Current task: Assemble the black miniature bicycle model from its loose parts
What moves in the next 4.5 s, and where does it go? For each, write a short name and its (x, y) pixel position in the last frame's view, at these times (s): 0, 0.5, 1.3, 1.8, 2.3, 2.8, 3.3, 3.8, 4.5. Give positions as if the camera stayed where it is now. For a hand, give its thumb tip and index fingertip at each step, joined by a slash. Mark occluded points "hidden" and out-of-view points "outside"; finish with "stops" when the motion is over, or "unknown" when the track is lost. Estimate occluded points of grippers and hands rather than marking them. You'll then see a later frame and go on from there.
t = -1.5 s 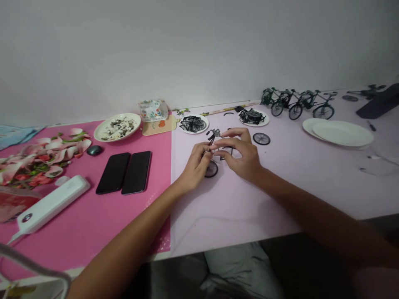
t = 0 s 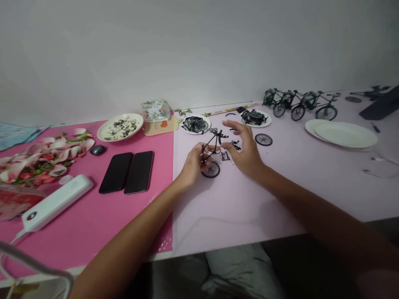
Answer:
black miniature bicycle frame: (211, 149) (206, 149) (205, 150) (205, 150) (203, 148) (198, 145) stops
left hand: (203, 143)/(208, 152) (223, 155)/(214, 149) (218, 159)/(214, 156) (217, 161)/(212, 159) (216, 157)/(210, 156) (212, 151)/(208, 153) (213, 154)/(208, 153) (212, 154)/(207, 154) (209, 154)/(205, 154)
right hand: (221, 143)/(223, 123) (218, 146)/(217, 139) (218, 146)/(214, 145) (217, 150)/(216, 149) (227, 140)/(221, 144) (228, 146)/(226, 145) (230, 146)/(230, 147) (231, 148)/(228, 146) (240, 136)/(240, 137)

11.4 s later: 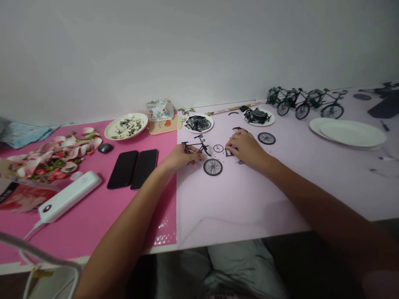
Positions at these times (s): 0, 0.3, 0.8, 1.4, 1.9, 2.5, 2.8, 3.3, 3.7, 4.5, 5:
left hand: (205, 158)/(203, 158) (205, 158)/(202, 157) (204, 158)/(202, 158) (203, 157)/(202, 157) (204, 158)/(202, 157) (206, 160)/(202, 158) (207, 161)/(202, 157) (210, 163)/(199, 161) stops
right hand: (225, 148)/(224, 151) (225, 149)/(224, 153) (226, 148)/(227, 151) (214, 165)/(214, 167) (213, 167)/(213, 171) (211, 172)/(210, 172) (212, 167)/(213, 172) (212, 170)/(212, 173) (213, 167)/(214, 173) (210, 174)/(214, 170) (211, 173)/(212, 170)

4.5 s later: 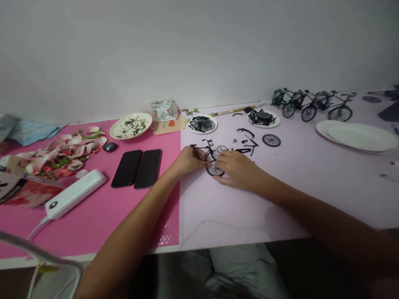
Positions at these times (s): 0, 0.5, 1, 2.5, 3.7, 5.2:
black miniature bicycle frame: (204, 151) (204, 151) (204, 152) (204, 151) (203, 151) (195, 142)
left hand: (214, 167)/(203, 163) (212, 166)/(205, 163) (216, 168)/(204, 162) (216, 168)/(204, 162) (213, 165)/(205, 160) (208, 152)/(200, 148)
right hand: (214, 175)/(218, 171) (215, 174)/(216, 171) (216, 174)/(216, 173) (216, 170)/(216, 171) (214, 168)/(216, 168) (215, 168)/(210, 164)

